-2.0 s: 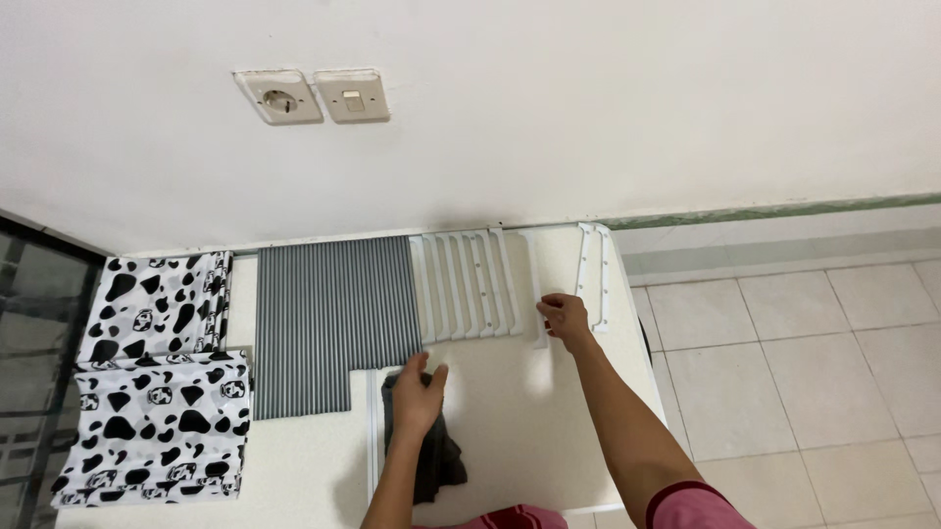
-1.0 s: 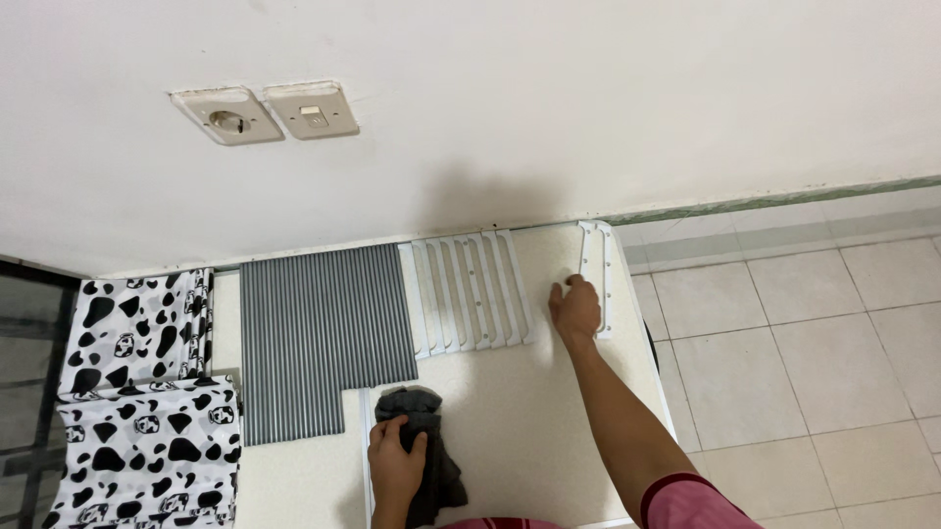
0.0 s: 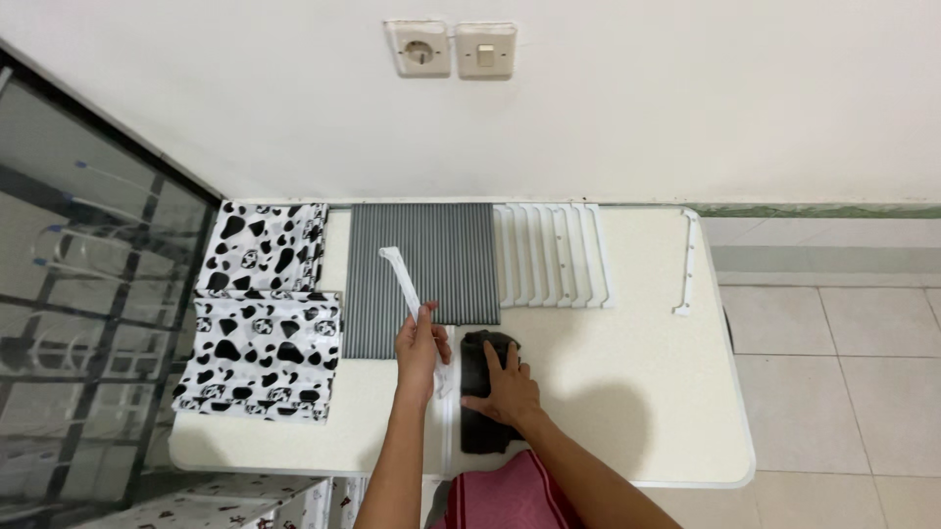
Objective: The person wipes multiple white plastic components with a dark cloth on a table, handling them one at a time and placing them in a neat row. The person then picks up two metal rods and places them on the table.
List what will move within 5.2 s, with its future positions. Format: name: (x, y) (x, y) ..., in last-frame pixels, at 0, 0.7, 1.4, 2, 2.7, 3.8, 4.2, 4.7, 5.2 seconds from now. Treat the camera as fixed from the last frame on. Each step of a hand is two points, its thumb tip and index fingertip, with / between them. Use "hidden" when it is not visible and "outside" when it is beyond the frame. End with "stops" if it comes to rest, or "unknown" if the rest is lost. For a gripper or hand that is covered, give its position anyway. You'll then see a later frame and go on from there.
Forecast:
dark gray cloth: (487, 391) (398, 359) (437, 303) (488, 278) (419, 352) (415, 367) (396, 360) (415, 290) (415, 312)
white plastic bracket: (416, 316) (415, 272) (389, 347) (388, 326) (355, 281) (316, 273) (348, 285) (346, 355) (348, 341)
left hand: (423, 308)/(439, 307) (400, 339)/(414, 329) (395, 353)/(409, 334) (399, 327)/(414, 319) (349, 257)/(361, 250) (309, 251)/(328, 243) (351, 286)/(373, 278) (356, 326)/(370, 320) (356, 311)/(375, 322)
right hand: (470, 404)/(492, 344) (395, 344)/(402, 295) (425, 274)/(440, 251) (489, 240)/(472, 245) (380, 340)/(395, 298) (368, 355)/(389, 306) (350, 346)/(358, 297) (380, 273)/(405, 236) (375, 295)/(400, 260)

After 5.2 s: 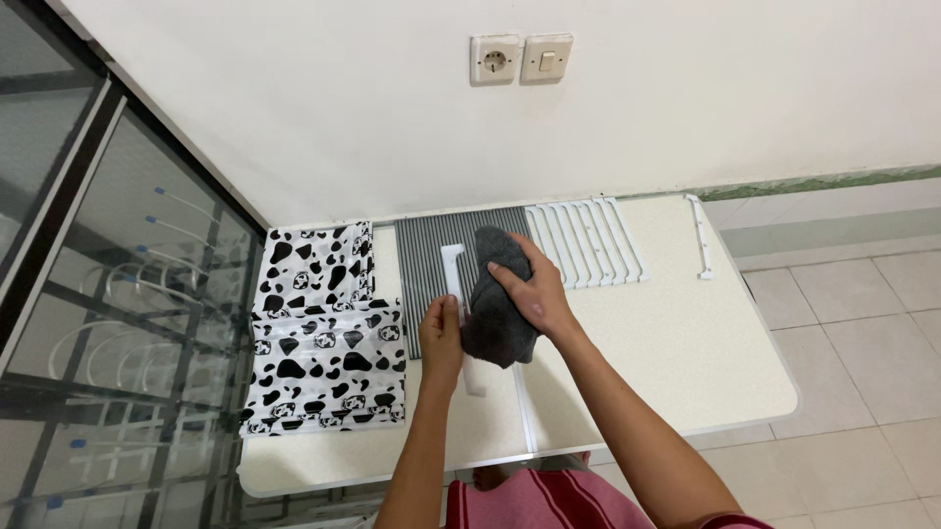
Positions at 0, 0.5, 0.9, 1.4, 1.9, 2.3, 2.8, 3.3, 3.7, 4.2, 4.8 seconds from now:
dark gray cloth: (498, 297) (502, 343) (506, 296) (546, 395) (565, 408) stops
white plastic bracket: (462, 317) (442, 288) (456, 316) (429, 306) (479, 280) (625, 257) (669, 242) (643, 238) stops
white plastic bracket: (700, 237) (700, 237) (700, 237) (700, 237) (700, 237) (700, 237) (700, 237) (700, 237) (700, 237) (707, 231) (583, 283)
left hand: (452, 296)/(467, 307) (429, 284)/(448, 287) (439, 285)/(465, 287) (398, 277)/(412, 279) (457, 258)/(459, 256) (617, 241)/(604, 250) (616, 272)/(611, 276) (593, 295)/(587, 297) (595, 295)/(589, 297) (598, 294)/(591, 296) (597, 285)/(600, 291)
right hand: (491, 267)/(501, 239) (483, 337)/(468, 308) (486, 274)/(490, 235) (527, 370)/(508, 339) (558, 381)/(547, 340) (634, 292)/(635, 278) (663, 263)/(664, 257) (641, 259)/(642, 253) (642, 261)/(640, 248) (690, 260)/(698, 248) (614, 323)/(610, 323)

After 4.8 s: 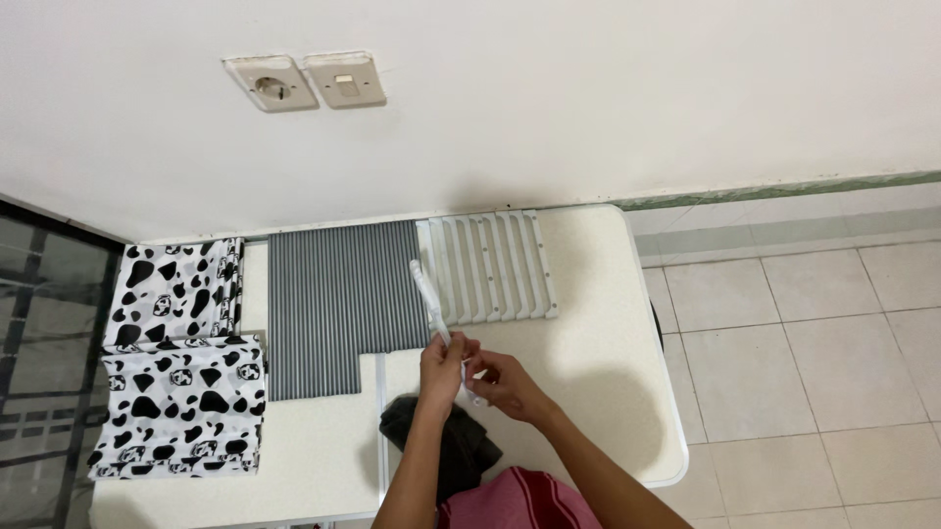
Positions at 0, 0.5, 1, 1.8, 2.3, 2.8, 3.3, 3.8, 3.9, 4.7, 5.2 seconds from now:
dark gray cloth: (448, 444) (442, 428) (382, 349) (434, 310) (375, 325) (383, 358) (362, 424) (357, 428) (365, 427) (347, 431) (374, 358)
white plastic bracket: (444, 331) (333, 365) (362, 380) (311, 367) (327, 366) (280, 352) (239, 313) (266, 324) (228, 321) (266, 344) (333, 364)
left hand: (457, 334)/(465, 338) (329, 376)/(347, 374) (348, 379)/(361, 370) (299, 371)/(321, 385) (317, 364)/(334, 393) (270, 346)/(293, 355) (216, 314)/(252, 304) (231, 315)/(256, 316) (199, 315)/(227, 321) (237, 329)/(260, 350) (305, 349)/(340, 350)
right hand: (471, 379)/(471, 375) (427, 433)/(437, 391) (348, 341)/(366, 310) (408, 297)/(417, 286) (337, 318)/(355, 315) (327, 353)/(347, 343) (299, 430)/(313, 416) (284, 443)/(294, 422) (292, 431)/(305, 413) (259, 445)/(286, 421) (321, 337)/(344, 313)

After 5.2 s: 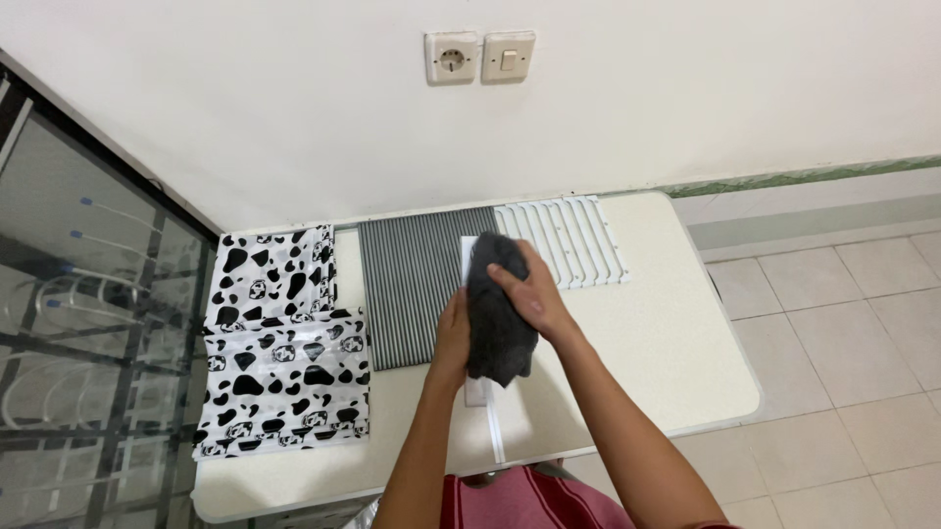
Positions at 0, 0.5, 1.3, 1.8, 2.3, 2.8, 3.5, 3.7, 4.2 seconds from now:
dark gray cloth: (498, 309) (551, 341) (611, 334) (627, 394) (606, 315) (612, 278) (599, 362) (563, 381) (547, 407)
white plastic bracket: (469, 312) (509, 324) (558, 349) (517, 325) (572, 343) (574, 324) (499, 294) (510, 305) (572, 307)
left hand: (456, 291)/(480, 296) (500, 288)/(520, 315) (552, 304)/(569, 320) (494, 294)/(506, 282) (564, 295)/(584, 289) (565, 289)/(577, 282) (479, 276)/(486, 260) (503, 290)/(502, 274) (556, 291)/(558, 280)
right hand: (492, 268)/(499, 253) (533, 307)/(519, 279) (595, 309)/(579, 282) (614, 386)/(578, 363) (610, 284)/(601, 245) (627, 248)/(621, 219) (596, 346)/(608, 316) (559, 367)/(564, 339) (603, 336)/(586, 336)

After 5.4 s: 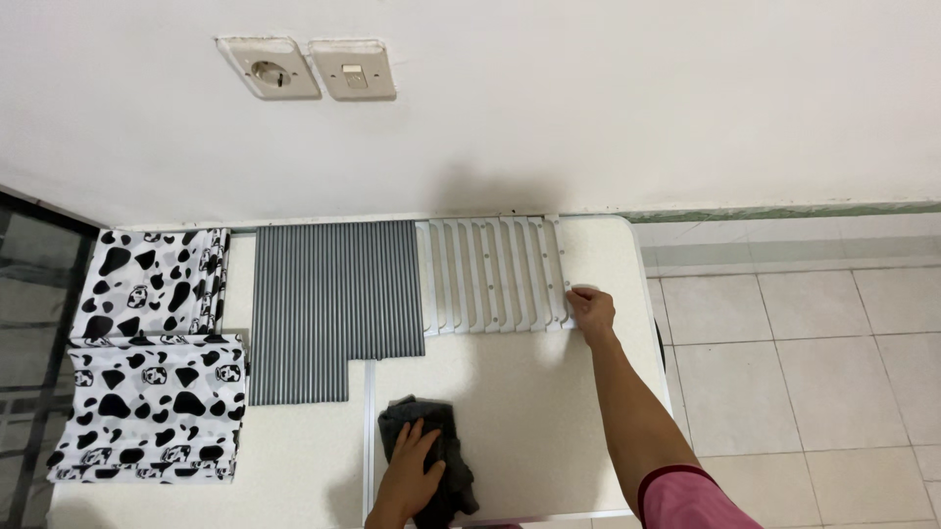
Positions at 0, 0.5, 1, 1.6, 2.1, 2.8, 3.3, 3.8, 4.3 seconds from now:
dark gray cloth: (432, 458) (432, 458) (438, 458) (408, 438) (401, 445) (322, 458) (376, 451) (470, 459) (552, 406)
left hand: (441, 465)/(436, 434) (440, 467)/(436, 434) (419, 449)/(411, 436) (380, 448)/(384, 425) (361, 462)/(378, 447) (280, 464)/(296, 378) (339, 456)/(354, 368) (413, 484)/(428, 415) (502, 406)/(510, 383)
right hand: (569, 294)/(571, 291) (565, 293)/(567, 282) (455, 417)/(467, 389) (389, 486)/(415, 414) (419, 416)/(433, 384) (385, 440)/(385, 421) (442, 446)/(416, 418) (489, 503)/(509, 426) (605, 419)/(599, 393)

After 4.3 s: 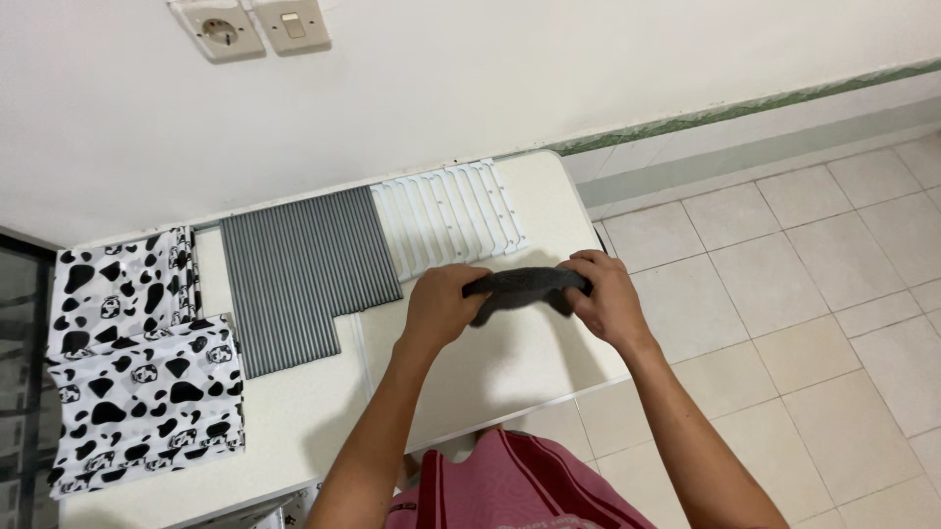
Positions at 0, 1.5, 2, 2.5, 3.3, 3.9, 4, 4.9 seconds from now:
dark gray cloth: (525, 289) (554, 167) (559, 164) (559, 175) stops
white plastic bracket: (506, 203) (506, 203) (506, 203) (511, 203) (296, 334) (234, 363) (223, 363) (219, 373)
left hand: (485, 297)/(487, 279) (540, 209)/(520, 197) (493, 287)/(489, 281) (489, 264)/(483, 261) (299, 361)/(323, 370) (229, 385)/(246, 371) (217, 386)/(234, 373) (208, 392)/(232, 380)
right hand: (569, 289)/(560, 271) (563, 202)/(585, 162) (546, 207)/(556, 191) (521, 236)/(529, 241) (453, 350)/(455, 358) (376, 347)/(383, 346) (365, 341)/(375, 338) (364, 333)/(374, 335)

